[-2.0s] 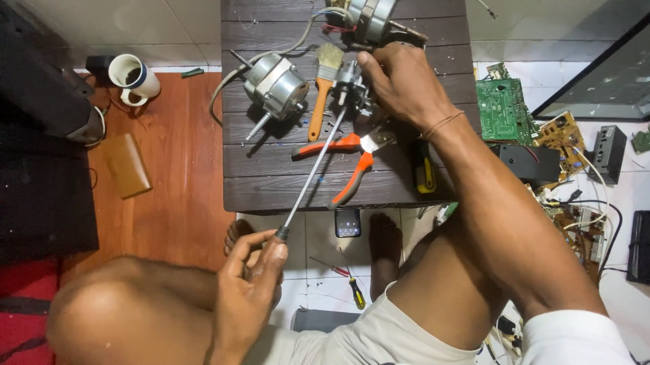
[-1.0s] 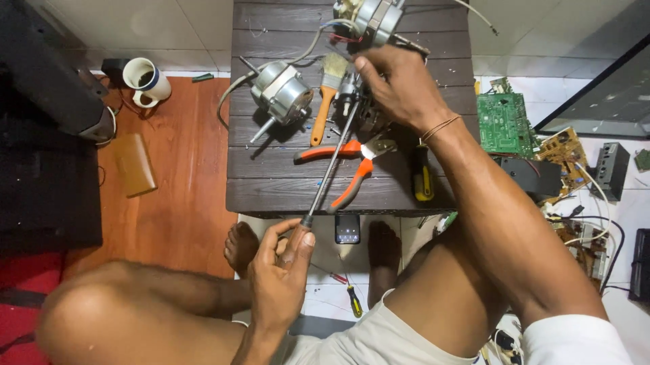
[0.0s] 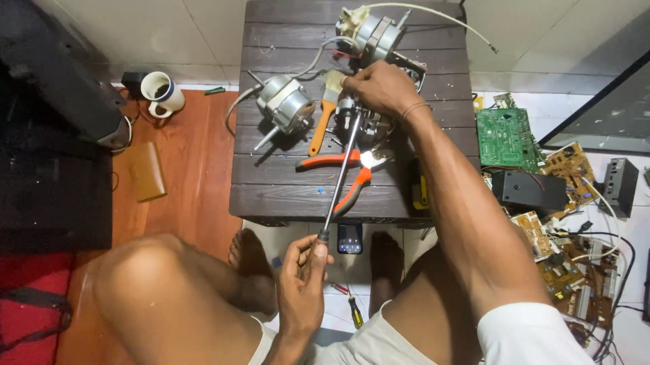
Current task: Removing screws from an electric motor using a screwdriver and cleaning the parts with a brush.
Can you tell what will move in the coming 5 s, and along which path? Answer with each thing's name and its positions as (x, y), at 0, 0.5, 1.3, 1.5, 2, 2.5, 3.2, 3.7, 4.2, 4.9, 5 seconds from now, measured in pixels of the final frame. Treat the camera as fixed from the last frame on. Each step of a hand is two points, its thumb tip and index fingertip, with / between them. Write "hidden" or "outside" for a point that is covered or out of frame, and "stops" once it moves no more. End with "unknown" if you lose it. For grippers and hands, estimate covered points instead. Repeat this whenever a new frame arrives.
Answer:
long screwdriver with brown handle: (333, 203) (333, 201) (332, 201) (333, 197) (335, 191) (337, 193) (332, 195) (327, 191) (326, 192) (317, 194) (318, 191)
left hand: (321, 251)/(323, 240) (324, 252)/(321, 239) (324, 255)/(320, 240) (323, 251)/(320, 238) (326, 245)/(323, 232) (325, 245)/(324, 235) (319, 242)/(319, 231) (317, 239)/(313, 226) (317, 244)/(312, 231) (309, 240)/(302, 216) (308, 236)/(303, 213)

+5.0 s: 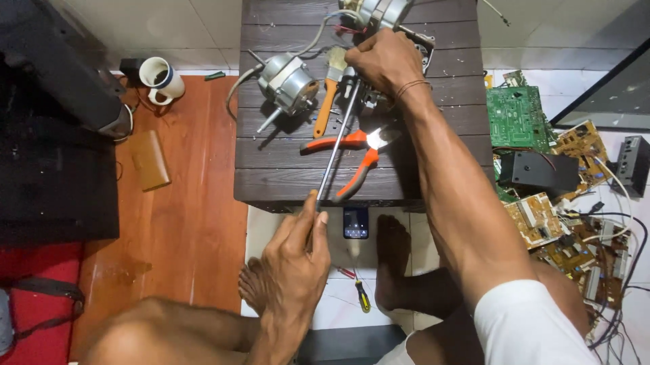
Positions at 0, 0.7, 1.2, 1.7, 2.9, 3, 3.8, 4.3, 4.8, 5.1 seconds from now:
long screwdriver with brown handle: (328, 172) (325, 175) (323, 178) (329, 179) (331, 181) (334, 181) (334, 182) (338, 183) stops
left hand: (320, 220)/(313, 195) (298, 211)/(323, 196) (309, 221)/(305, 207) (303, 217)/(298, 201) (330, 224)/(314, 208) (324, 221)/(322, 209) (333, 223)/(314, 206) (340, 223)/(330, 212) (315, 206)/(337, 208) (341, 224)/(337, 206)

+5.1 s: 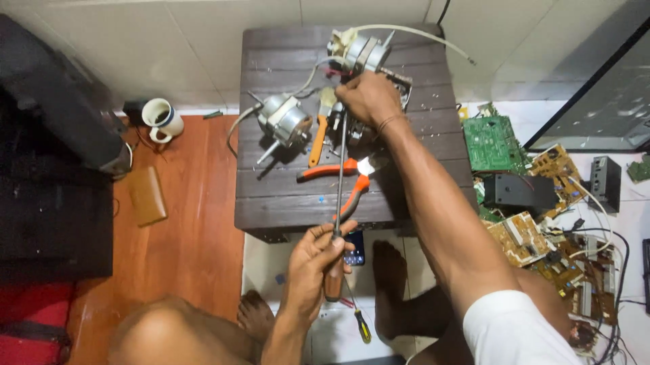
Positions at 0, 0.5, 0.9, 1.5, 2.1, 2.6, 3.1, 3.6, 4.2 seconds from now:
long screwdriver with brown handle: (338, 207) (332, 206) (335, 207) (292, 95) (334, 72) (341, 80) (346, 78) (348, 90) (347, 83)
left hand: (339, 244)/(335, 227) (309, 231)/(327, 222) (323, 239)/(332, 221) (333, 144)/(330, 140) (343, 118)/(339, 118) (343, 119)/(338, 112) (344, 118)/(337, 109) (346, 117)/(338, 120) (341, 117)/(336, 110)

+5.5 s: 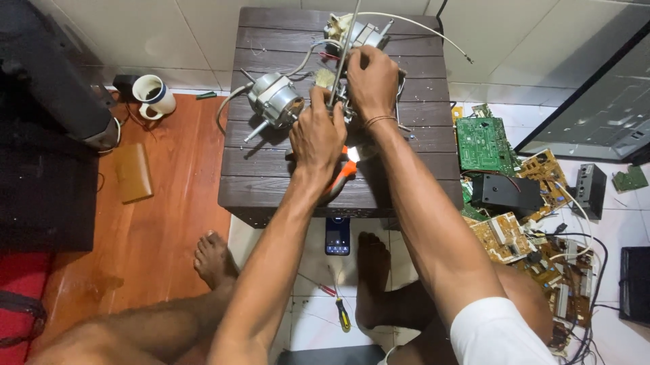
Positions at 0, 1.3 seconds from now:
right hand: (355, 52)/(354, 50) (355, 125)/(360, 86)

